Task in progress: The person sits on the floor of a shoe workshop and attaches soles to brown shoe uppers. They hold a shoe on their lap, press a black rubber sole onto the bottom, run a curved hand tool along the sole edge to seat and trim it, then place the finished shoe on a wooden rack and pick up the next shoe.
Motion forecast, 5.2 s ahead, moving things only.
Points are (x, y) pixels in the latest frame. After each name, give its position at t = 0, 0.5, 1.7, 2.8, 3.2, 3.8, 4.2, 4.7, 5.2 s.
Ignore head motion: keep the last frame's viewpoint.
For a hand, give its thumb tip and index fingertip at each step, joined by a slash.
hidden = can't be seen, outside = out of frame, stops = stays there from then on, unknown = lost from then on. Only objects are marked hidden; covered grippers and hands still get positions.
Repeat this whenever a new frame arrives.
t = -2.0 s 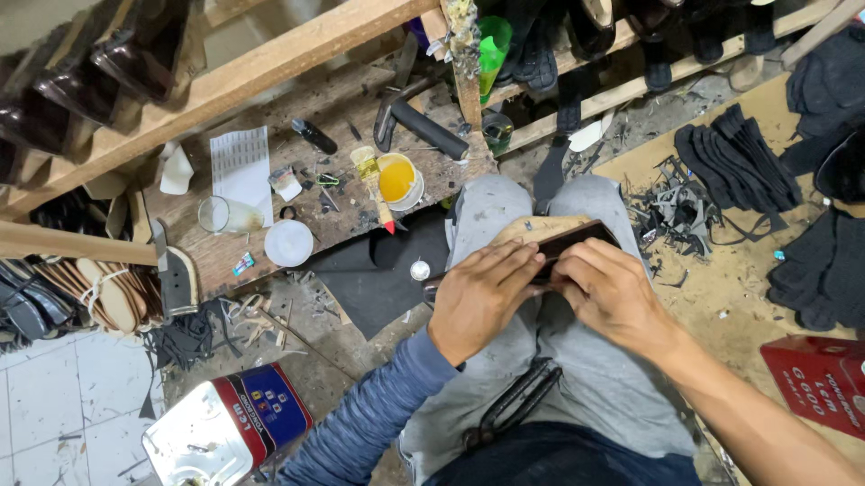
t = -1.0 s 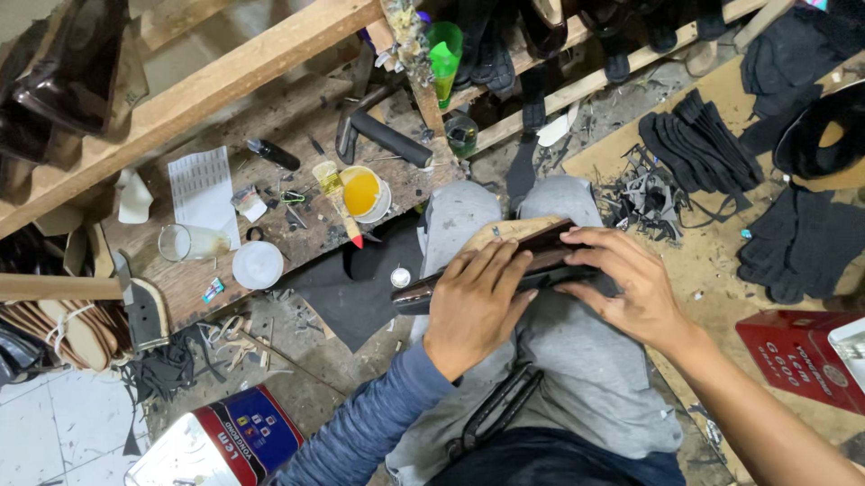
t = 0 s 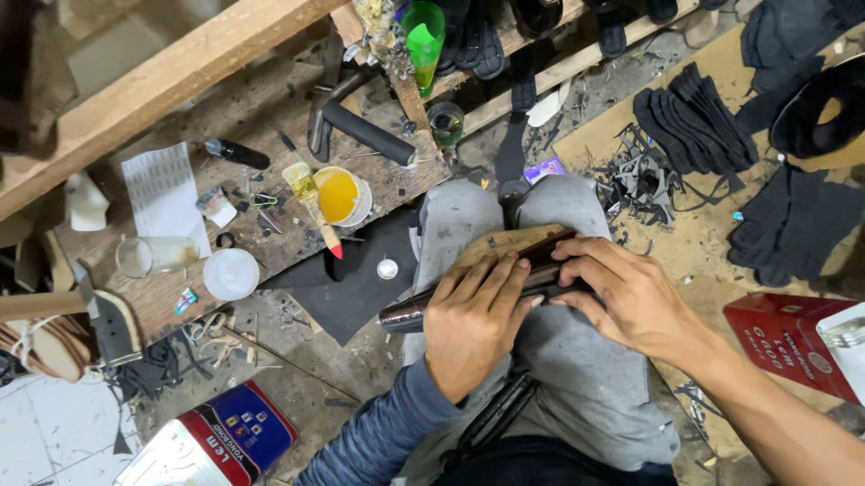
brown shoe with black sole on a last: (503, 277) (515, 267) (488, 286) (475, 254) (481, 248) (499, 252) (503, 246) (483, 231) (471, 246)
left hand: (531, 300)/(521, 260) (535, 290)/(524, 251) (476, 309)/(463, 264) (467, 269)/(428, 203) (470, 256)/(430, 186) (459, 243)/(432, 182) (519, 311)/(435, 192) (469, 245)/(437, 180) (459, 255)/(435, 201)
right hand: (561, 302)/(571, 278) (565, 298)/(558, 243) (511, 307)/(493, 251) (498, 354)/(510, 251) (505, 350)/(509, 264) (548, 350)/(495, 299) (534, 344)/(514, 282) (493, 344)/(501, 247) (482, 244)/(491, 185)

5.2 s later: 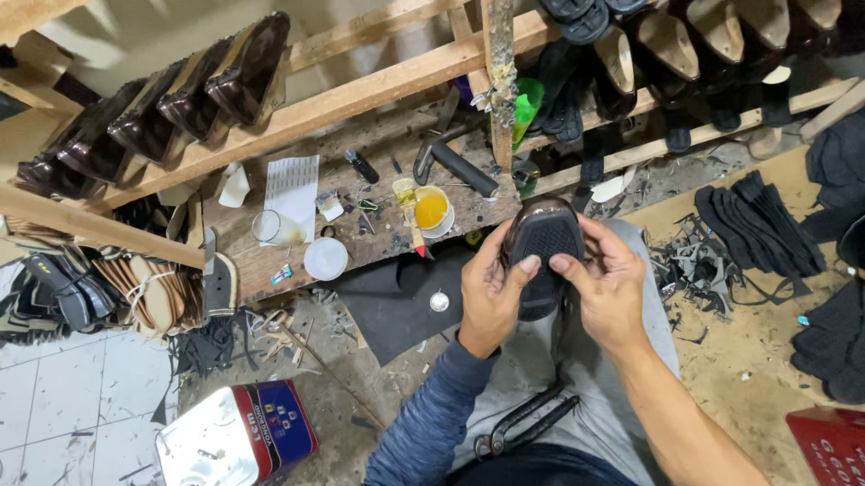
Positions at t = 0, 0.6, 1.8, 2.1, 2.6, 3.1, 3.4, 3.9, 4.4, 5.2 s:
brown shoe with black sole on a last: (543, 257) (546, 265) (526, 249) (525, 304) (472, 311) (513, 327) (522, 314) (519, 316) (541, 335) (574, 387)
black pincer pliers: (527, 421) (527, 421) (527, 421) (527, 421) (557, 405) (499, 166) (412, 4) (432, 43) stops
curved cobbler hammer with black handle: (450, 159) (450, 159) (450, 159) (450, 159) (450, 159) (450, 159) (450, 159) (444, 157) (547, 196) (686, 412)
left hand: (534, 259)/(520, 216) (540, 256)/(532, 219) (514, 229)/(505, 191) (463, 221)/(509, 195) (411, 228)/(463, 196) (469, 271)/(517, 252) (489, 280)/(528, 260) (489, 281)/(525, 262) (527, 278)/(549, 268) (601, 281)/(619, 294)
right hand: (552, 257)/(567, 213) (546, 261)/(551, 214) (529, 309)/(537, 239) (566, 347)/(534, 312) (544, 424)/(536, 390) (507, 198)/(508, 176) (413, 40)/(410, 10) (444, 169)/(437, 133) (520, 233)/(540, 163) (676, 377)/(643, 356)

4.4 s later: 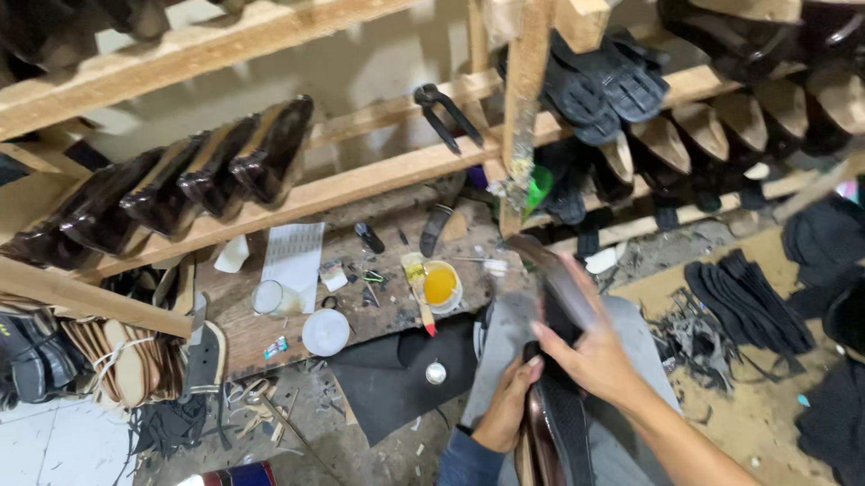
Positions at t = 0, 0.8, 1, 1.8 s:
brown shoe with black sole on a last: (554, 425) outside outside (585, 479)
curved cobbler hammer with black handle: (561, 283) outside outside outside
left hand: (539, 362)/(558, 351) (613, 368)/(632, 381) (604, 360)/(638, 390) (584, 346)/(621, 391)
right hand: (538, 321)/(558, 255) (703, 481)/(664, 453) (694, 482)/(662, 455) (674, 452)/(647, 435)

